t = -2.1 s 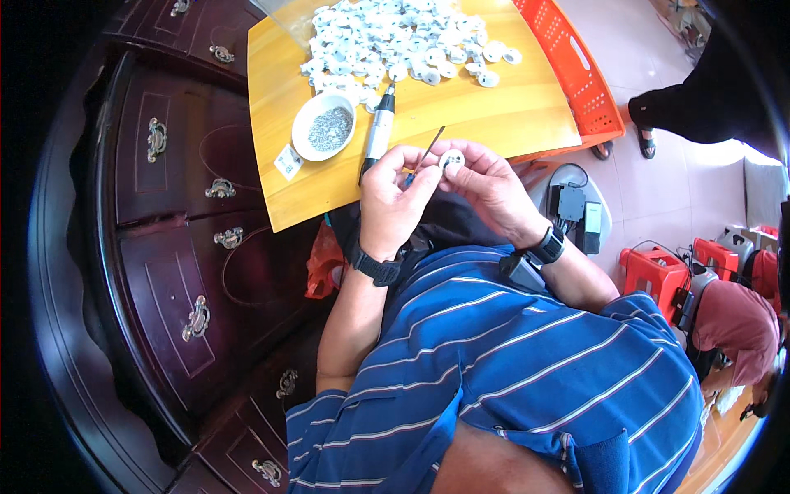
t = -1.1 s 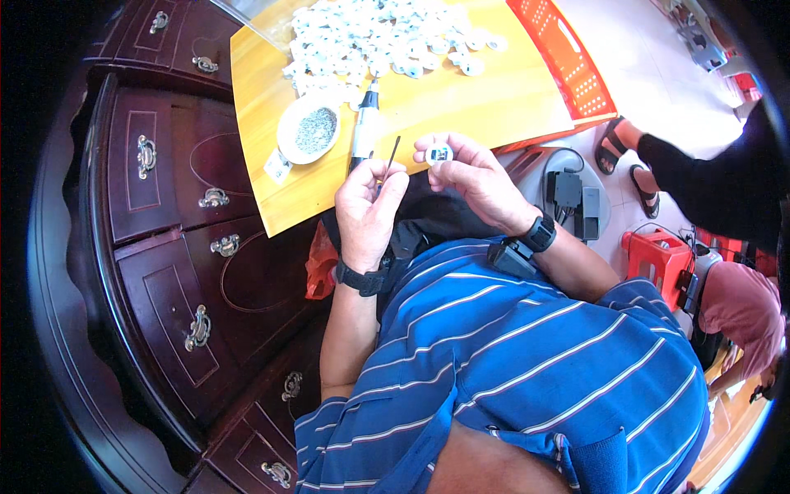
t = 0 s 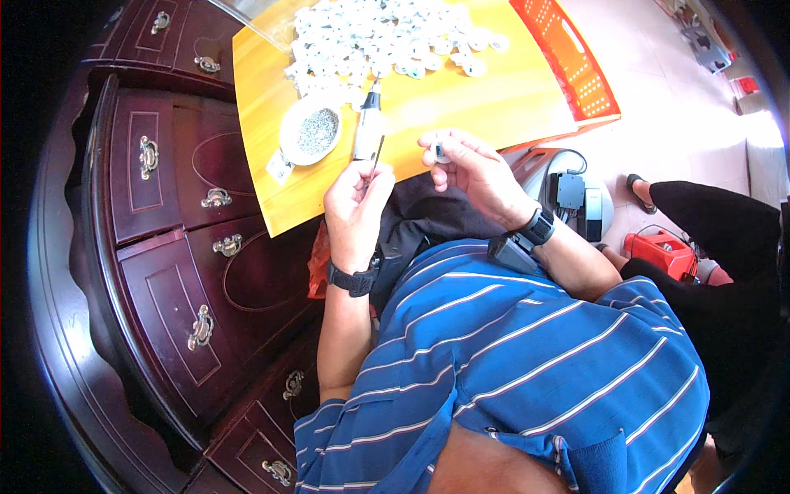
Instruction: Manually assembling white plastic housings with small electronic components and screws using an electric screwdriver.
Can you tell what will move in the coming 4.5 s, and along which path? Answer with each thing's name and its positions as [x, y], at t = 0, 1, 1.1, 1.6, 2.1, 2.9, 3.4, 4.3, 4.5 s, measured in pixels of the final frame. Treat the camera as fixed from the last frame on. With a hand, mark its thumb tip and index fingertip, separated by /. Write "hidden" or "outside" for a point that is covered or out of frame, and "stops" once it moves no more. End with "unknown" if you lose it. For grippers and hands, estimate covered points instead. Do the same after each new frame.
small blue-handled screwdriver: [374, 163] [259, 180] [258, 167] [269, 125] stops
round white plastic housing: [441, 149] [459, 149] [459, 151] [455, 134] [452, 151] [450, 154] [452, 150] [423, 178] [421, 182]
left hand: [385, 175]/[385, 175] [262, 189]/[260, 179] [260, 178]/[257, 167] [268, 129]/[265, 124] [349, 214]/[345, 206] [427, 235]/[424, 234] [402, 236]/[406, 231] [405, 188]/[402, 185] [406, 183]/[403, 173]
right hand: [447, 142]/[425, 142] [452, 151]/[440, 143] [454, 153]/[442, 144] [465, 134]/[443, 121] [467, 140]/[439, 136] [463, 145]/[438, 140] [463, 141]/[439, 136] [438, 165]/[413, 164] [436, 168]/[412, 165]

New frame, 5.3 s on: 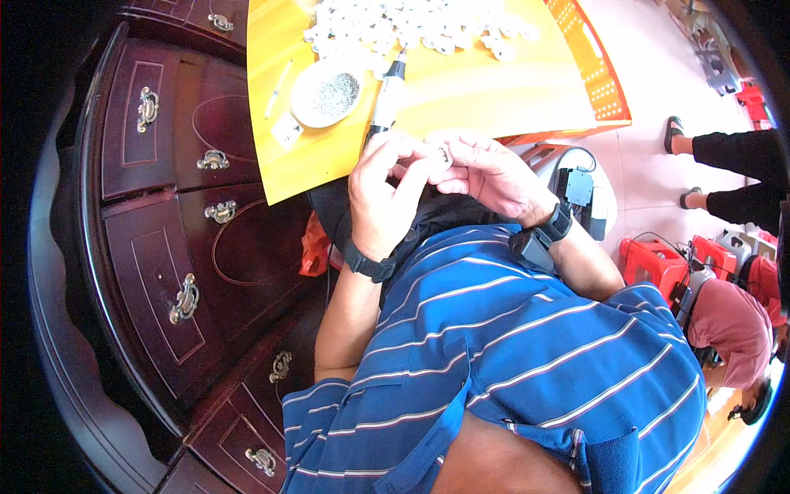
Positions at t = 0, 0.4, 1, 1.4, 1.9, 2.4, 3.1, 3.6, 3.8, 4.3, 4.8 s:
round white plastic housing: [441, 156] [442, 156] [444, 157] [444, 154] [470, 141] [481, 130] [482, 87] [512, 90] [527, 86] [539, 89] [539, 91]
silver and black electric screwdriver: [388, 100] [388, 100] [388, 100] [388, 100] [388, 100] [392, 102] [474, 139] [513, 171] [511, 172] [514, 176] [519, 173]
left hand: [426, 162]/[426, 154] [430, 160]/[430, 153] [434, 158]/[431, 149] [442, 153]/[431, 142] [382, 142]/[359, 121] [397, 135]/[376, 128] [472, 189]/[448, 139] [460, 192]/[481, 167] [462, 188]/[493, 181] [473, 193]/[501, 188] [479, 203]/[504, 187]
right hand: [457, 142]/[429, 142] [459, 142]/[430, 143] [459, 145]/[436, 147] [457, 151]/[436, 150] [480, 133]/[457, 128] [492, 123]/[470, 117] [495, 89]/[477, 79] [525, 82]/[507, 71] [534, 77]/[522, 62] [541, 74]/[532, 58] [543, 79]/[530, 60]

